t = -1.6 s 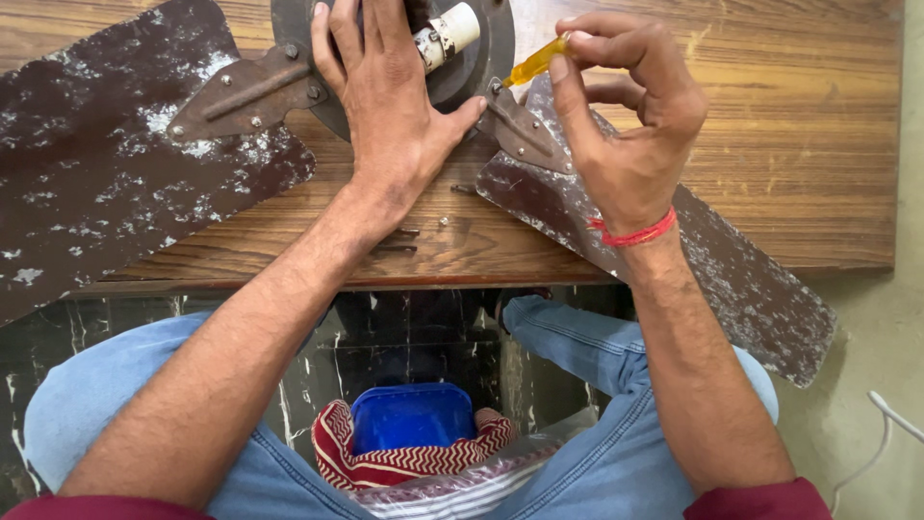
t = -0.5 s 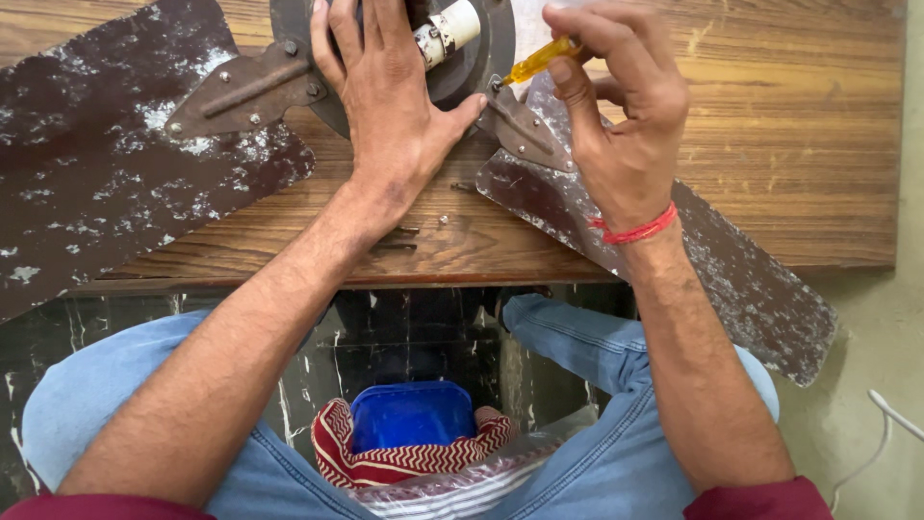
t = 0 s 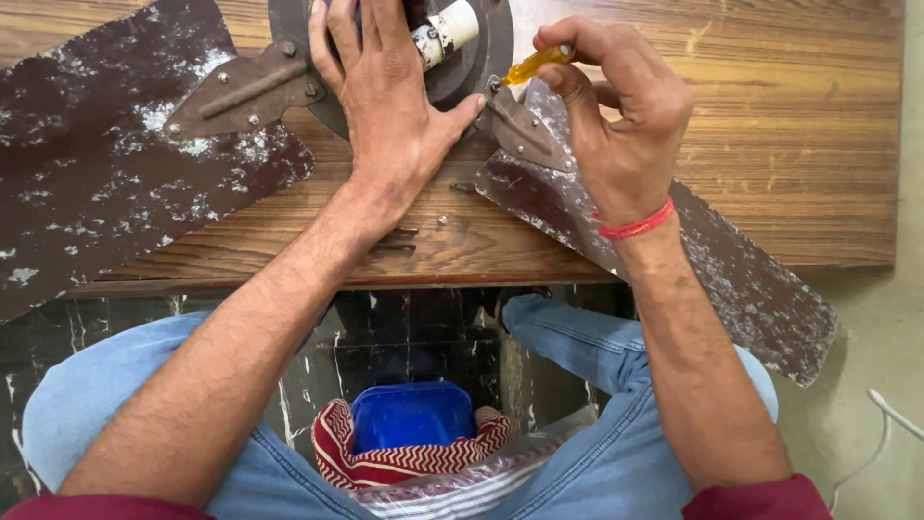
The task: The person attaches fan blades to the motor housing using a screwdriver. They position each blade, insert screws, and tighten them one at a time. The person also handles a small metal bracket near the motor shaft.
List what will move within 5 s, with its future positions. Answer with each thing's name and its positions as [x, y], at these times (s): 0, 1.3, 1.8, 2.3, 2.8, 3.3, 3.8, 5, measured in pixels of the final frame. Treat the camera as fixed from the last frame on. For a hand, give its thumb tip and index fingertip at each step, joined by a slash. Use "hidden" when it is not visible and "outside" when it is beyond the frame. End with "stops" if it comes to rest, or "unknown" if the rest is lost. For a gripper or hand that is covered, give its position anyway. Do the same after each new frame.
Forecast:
yellow-handled screwdriver: [531, 66] hidden [540, 154] [554, 125] [544, 124] [544, 124] [543, 123] [553, 123]
worn brown fan blade with bracket: [677, 259] [677, 259] [677, 259] [709, 234] [700, 233] [710, 217] [697, 227] [669, 240]
right hand: [542, 66]/[551, 39] [445, 229]/[440, 222] [502, 146]/[487, 122] [508, 110]/[527, 83] [490, 136]/[519, 90] [494, 138]/[523, 92] [490, 136]/[524, 93] [511, 107]/[524, 83]

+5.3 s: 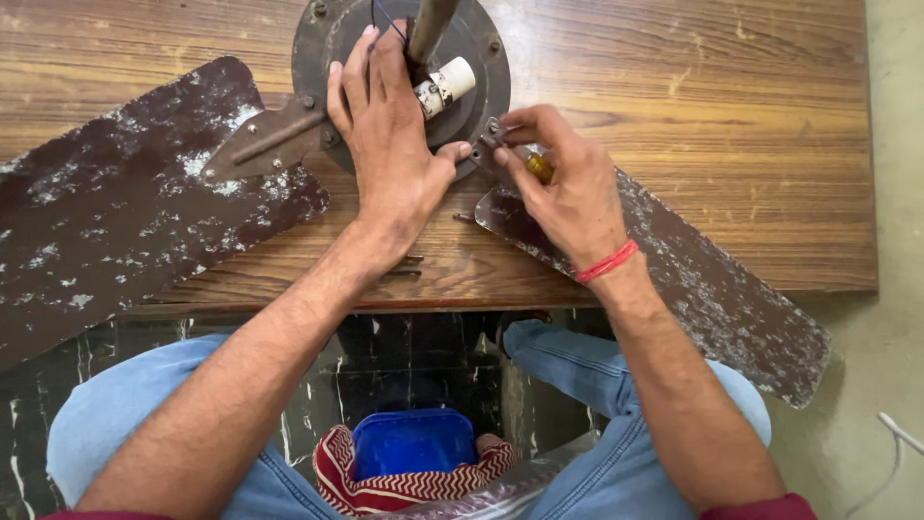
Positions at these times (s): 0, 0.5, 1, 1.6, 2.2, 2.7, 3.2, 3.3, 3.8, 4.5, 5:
yellow-handled screwdriver: [537, 168] [523, 168] [520, 177] [525, 170] [559, 149] [528, 139] [515, 139] [514, 139] [521, 136] [502, 140] [503, 139]
right hand: [498, 148]/[501, 122] [487, 162]/[492, 143] [485, 164]/[481, 148] [479, 161]/[493, 147] [527, 120]/[513, 109] [542, 123]/[550, 105] [528, 126]/[531, 113] [527, 126]/[532, 113] [511, 136]/[543, 116] [506, 146]/[527, 126] [513, 139]/[537, 125]

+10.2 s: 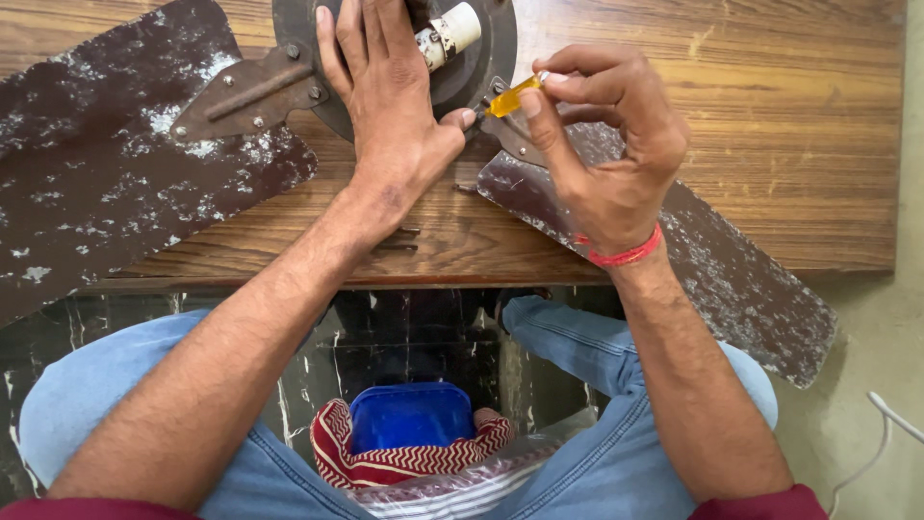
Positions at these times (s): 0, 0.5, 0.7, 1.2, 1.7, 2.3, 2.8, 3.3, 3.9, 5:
right hand: [528, 92]/[555, 89] [540, 98]/[559, 95] [526, 96]/[557, 94] [528, 94]/[553, 89] [531, 97]/[555, 94] [522, 100]/[551, 90] [524, 98]/[552, 82] [521, 99]/[549, 83] [509, 104]/[543, 96] [531, 94]/[541, 90]

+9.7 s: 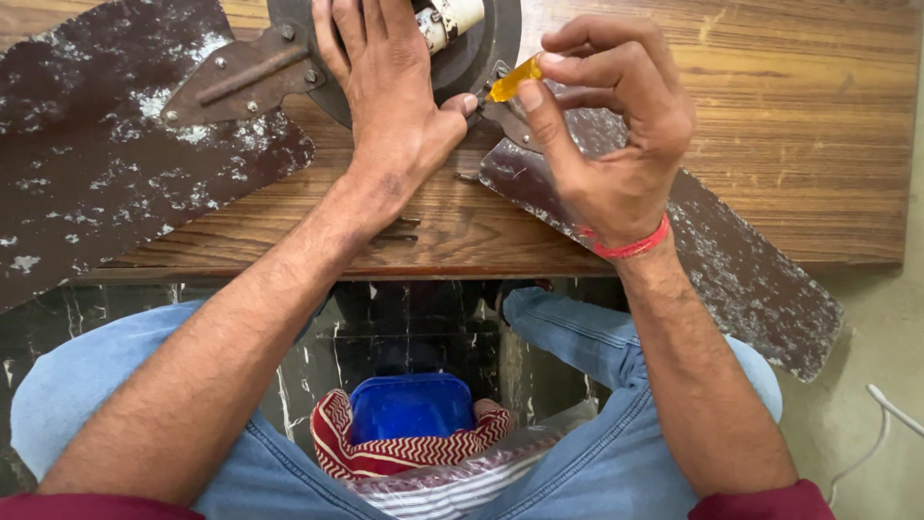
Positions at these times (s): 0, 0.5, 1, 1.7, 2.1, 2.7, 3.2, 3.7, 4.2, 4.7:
right hand: [529, 82]/[552, 77] [523, 82]/[553, 78] [525, 77]/[550, 76] [528, 76]/[543, 70] [530, 76]/[545, 73] [538, 70]/[548, 61] [520, 72]/[521, 45] [518, 77]/[532, 43] [516, 79]/[534, 55] [538, 58]/[550, 11]

